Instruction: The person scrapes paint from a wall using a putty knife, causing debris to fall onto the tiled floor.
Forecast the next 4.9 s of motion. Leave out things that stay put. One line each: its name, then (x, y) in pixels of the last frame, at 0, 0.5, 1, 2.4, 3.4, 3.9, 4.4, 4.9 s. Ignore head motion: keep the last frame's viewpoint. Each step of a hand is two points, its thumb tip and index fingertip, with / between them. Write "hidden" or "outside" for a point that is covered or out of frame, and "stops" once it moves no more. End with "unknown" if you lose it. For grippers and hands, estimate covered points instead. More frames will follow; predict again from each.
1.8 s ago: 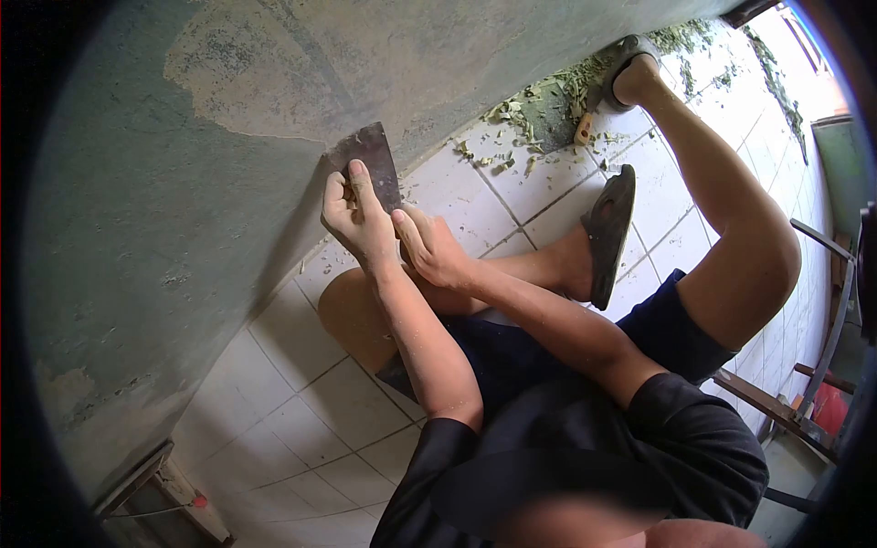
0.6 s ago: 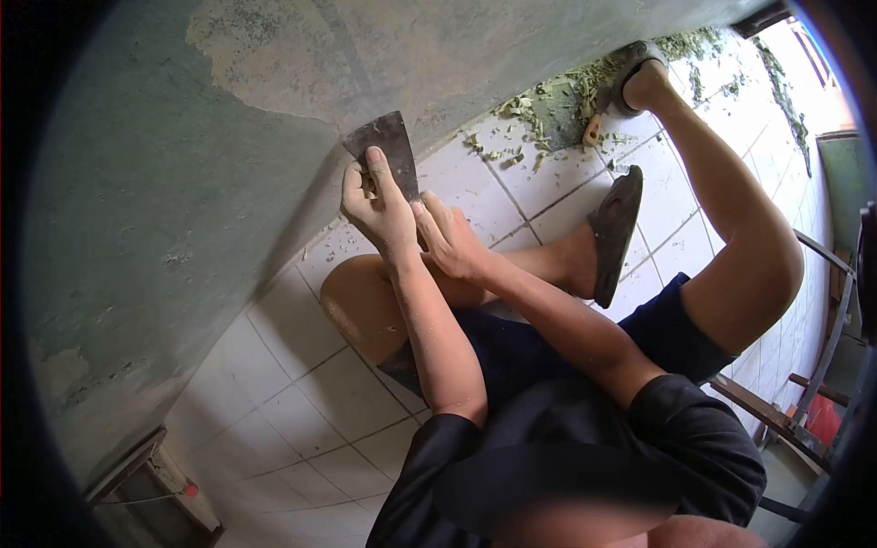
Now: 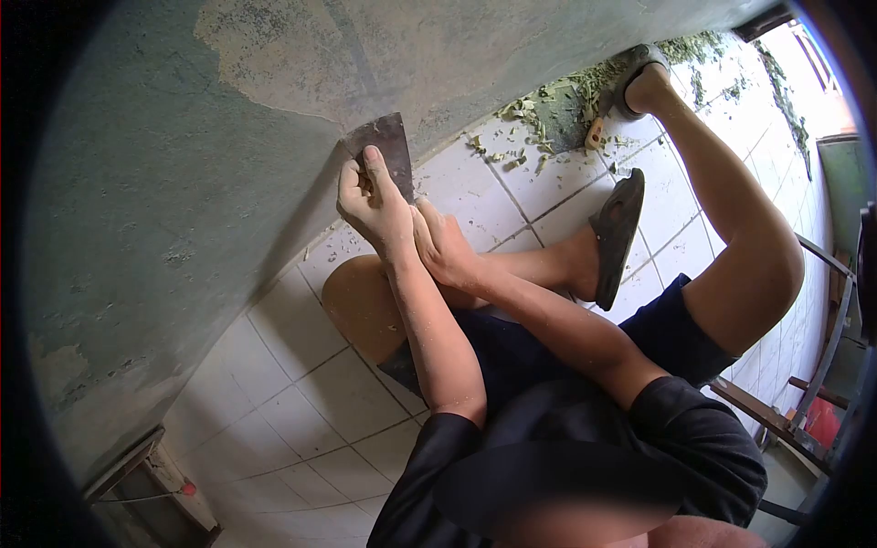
metal putty knife: (396, 167) (386, 118) (395, 170) (391, 167) (382, 93) (399, 172) (392, 174) (348, 103)
left hand: (368, 147)/(378, 183) (350, 97)/(369, 133) (366, 152)/(381, 183) (359, 151)/(377, 179) (344, 73)/(355, 132) (378, 156)/(379, 193) (363, 164)/(380, 187) (296, 97)/(331, 131)
right hand: (408, 214)/(414, 217) (402, 184)/(406, 180) (407, 214)/(415, 218) (405, 213)/(414, 215) (399, 155)/(413, 172) (418, 207)/(426, 215) (409, 217)/(420, 218) (377, 171)/(394, 172)

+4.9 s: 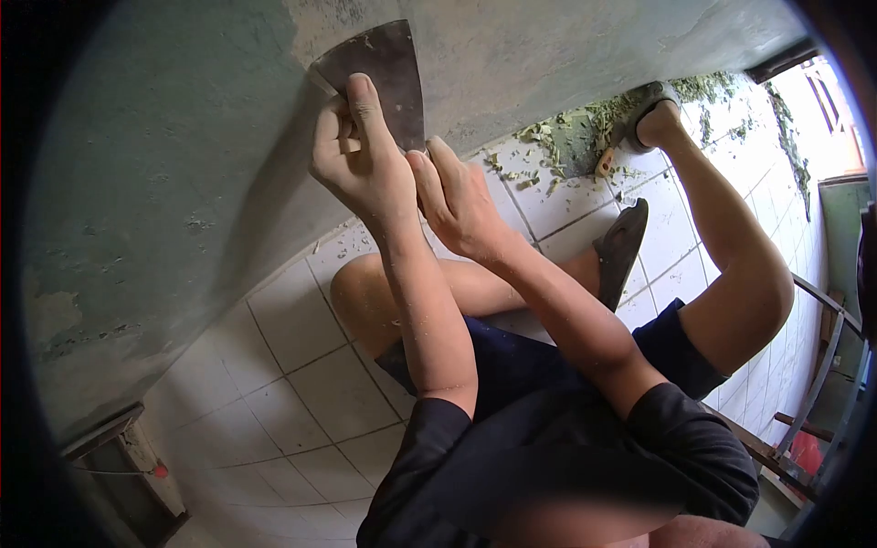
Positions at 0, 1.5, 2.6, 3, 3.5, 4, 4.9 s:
metal putty knife: (397, 101) (418, 171) (415, 168) (415, 169) (414, 164) (415, 144) (416, 167)
left hand: (357, 85)/(380, 123) (397, 158)/(399, 190) (391, 155)/(393, 188) (390, 151)/(398, 186) (383, 142)/(400, 170) (377, 120)/(400, 148) (388, 147)/(400, 174)
right hand: (413, 169)/(426, 173) (430, 209)/(445, 212) (426, 210)/(436, 218) (427, 213)/(436, 226) (423, 210)/(434, 222) (422, 198)/(436, 202) (423, 212)/(437, 221)

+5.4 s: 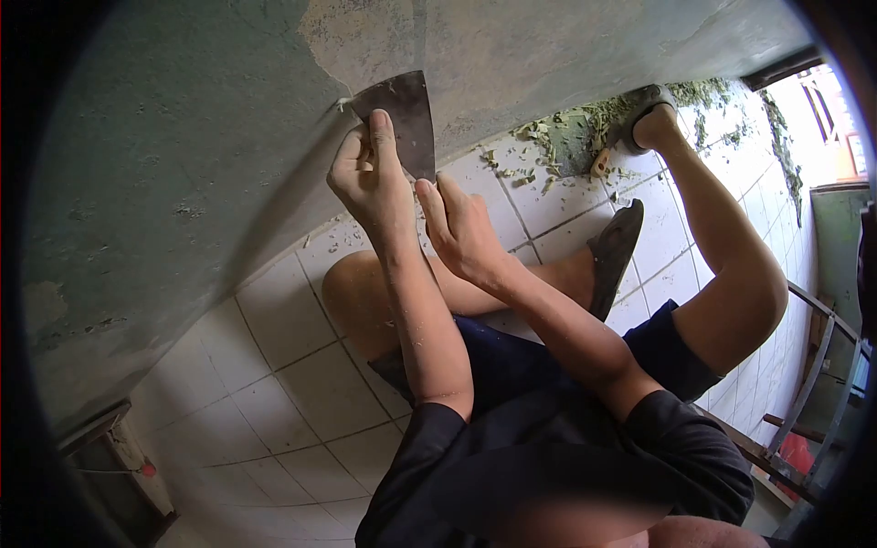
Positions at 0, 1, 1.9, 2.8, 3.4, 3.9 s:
metal putty knife: (412, 136) (416, 122) (406, 144) (408, 161) (405, 159) (412, 161)
left hand: (376, 108)/(395, 143) (388, 92)/(387, 138) (372, 113)/(380, 159) (387, 149)/(377, 185) (383, 141)/(380, 181) (387, 142)/(387, 176)
right hand: (419, 190)/(433, 200) (429, 178)/(434, 185) (418, 194)/(429, 207) (427, 210)/(432, 219) (419, 206)/(431, 214) (427, 204)/(442, 208)

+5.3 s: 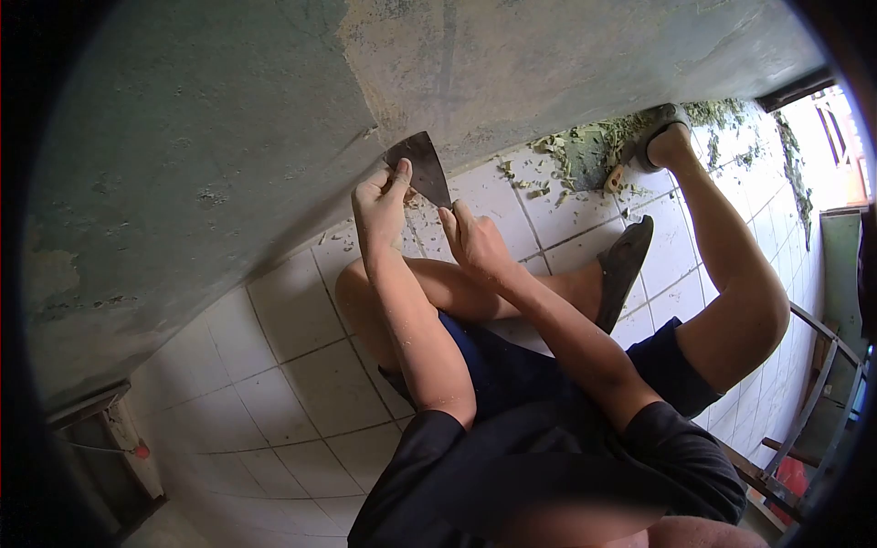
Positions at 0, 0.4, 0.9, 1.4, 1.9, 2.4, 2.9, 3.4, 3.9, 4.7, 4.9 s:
metal putty knife: (428, 175) (347, 134) (429, 181) (409, 179) (408, 181) (410, 171) (401, 169) (391, 130) (424, 171) (427, 184) (420, 185)
left hand: (406, 159)/(410, 189) (307, 129)/(335, 131) (413, 168)/(407, 195) (389, 160)/(384, 191) (385, 159)/(371, 198) (384, 153)/(391, 180) (369, 144)/(372, 140) (368, 102)/(369, 112) (434, 182)/(412, 203) (397, 170)/(415, 167) (390, 173)/(405, 168)
right hand: (442, 215)/(455, 219) (396, 187)/(419, 183) (443, 224)/(452, 227) (426, 220)/(429, 240) (418, 225)/(426, 234) (425, 214)/(438, 222) (412, 217)/(423, 224) (398, 193)/(406, 201) (451, 220)/(458, 214) (453, 212)/(451, 207) (448, 211)/(447, 206)

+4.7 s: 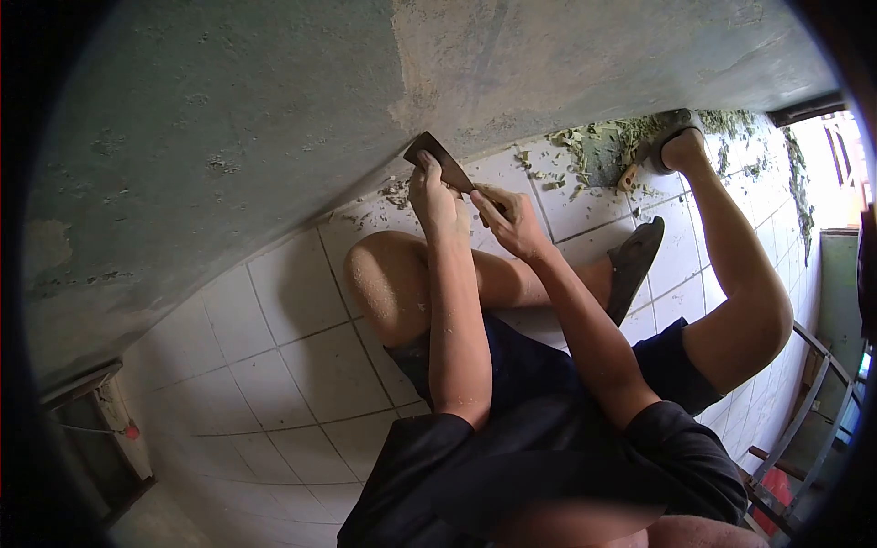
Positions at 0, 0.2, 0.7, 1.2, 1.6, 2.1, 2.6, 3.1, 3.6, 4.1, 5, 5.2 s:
metal putty knife: (448, 167) (440, 168) (449, 166) (437, 169) (424, 173) (433, 169) (376, 177) (440, 162) (431, 162) (445, 162) (436, 164) (422, 171)
left hand: (418, 151)/(436, 149) (411, 152)/(426, 149) (416, 151)/(436, 150) (411, 157)/(424, 151) (403, 162)/(414, 165) (410, 159)/(418, 156) (365, 171)/(374, 175) (421, 153)/(431, 156) (423, 149)/(431, 157) (422, 150)/(432, 158) stops
right hand: (473, 197)/(470, 192) (469, 195)/(466, 191) (476, 192)/(475, 191) (472, 196)/(469, 193) (459, 197)/(453, 188) (466, 194)/(457, 179) (421, 195)/(407, 182) (482, 189)/(469, 177) (481, 186)/(475, 174) (480, 186)/(474, 180) (467, 192)/(461, 193) (459, 194)/(457, 196)

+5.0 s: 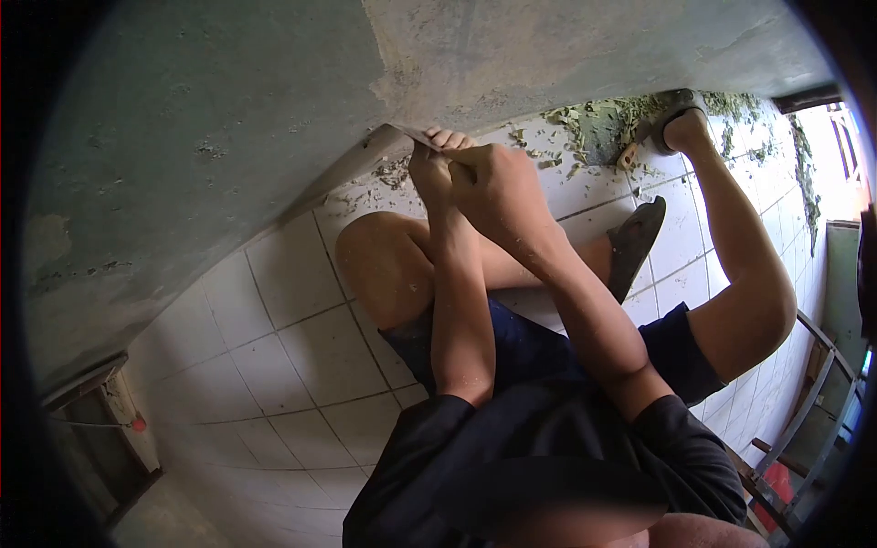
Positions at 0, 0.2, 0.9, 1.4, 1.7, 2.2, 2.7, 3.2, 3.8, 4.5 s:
metal putty knife: (423, 141) (410, 148) (405, 148) (395, 153) (420, 134) (411, 136) (404, 138) (429, 134) (412, 140) (429, 135)
left hand: (411, 133)/(420, 141) (407, 133)/(416, 139) (403, 133)/(413, 145) (402, 130)/(421, 139) (410, 120)/(427, 127) (403, 126)/(420, 133) (412, 128)/(420, 135) (609, 77)/(617, 92) (515, 84)/(525, 97) unknown
right hand: (452, 166)/(447, 168) (445, 169)/(444, 172) (425, 172)/(430, 178) (422, 164)/(433, 177) (455, 158)/(455, 163) (434, 151)/(450, 169) (430, 155)/(446, 167) (446, 168)/(442, 168) (440, 165)/(440, 164) (451, 161)/(461, 157)

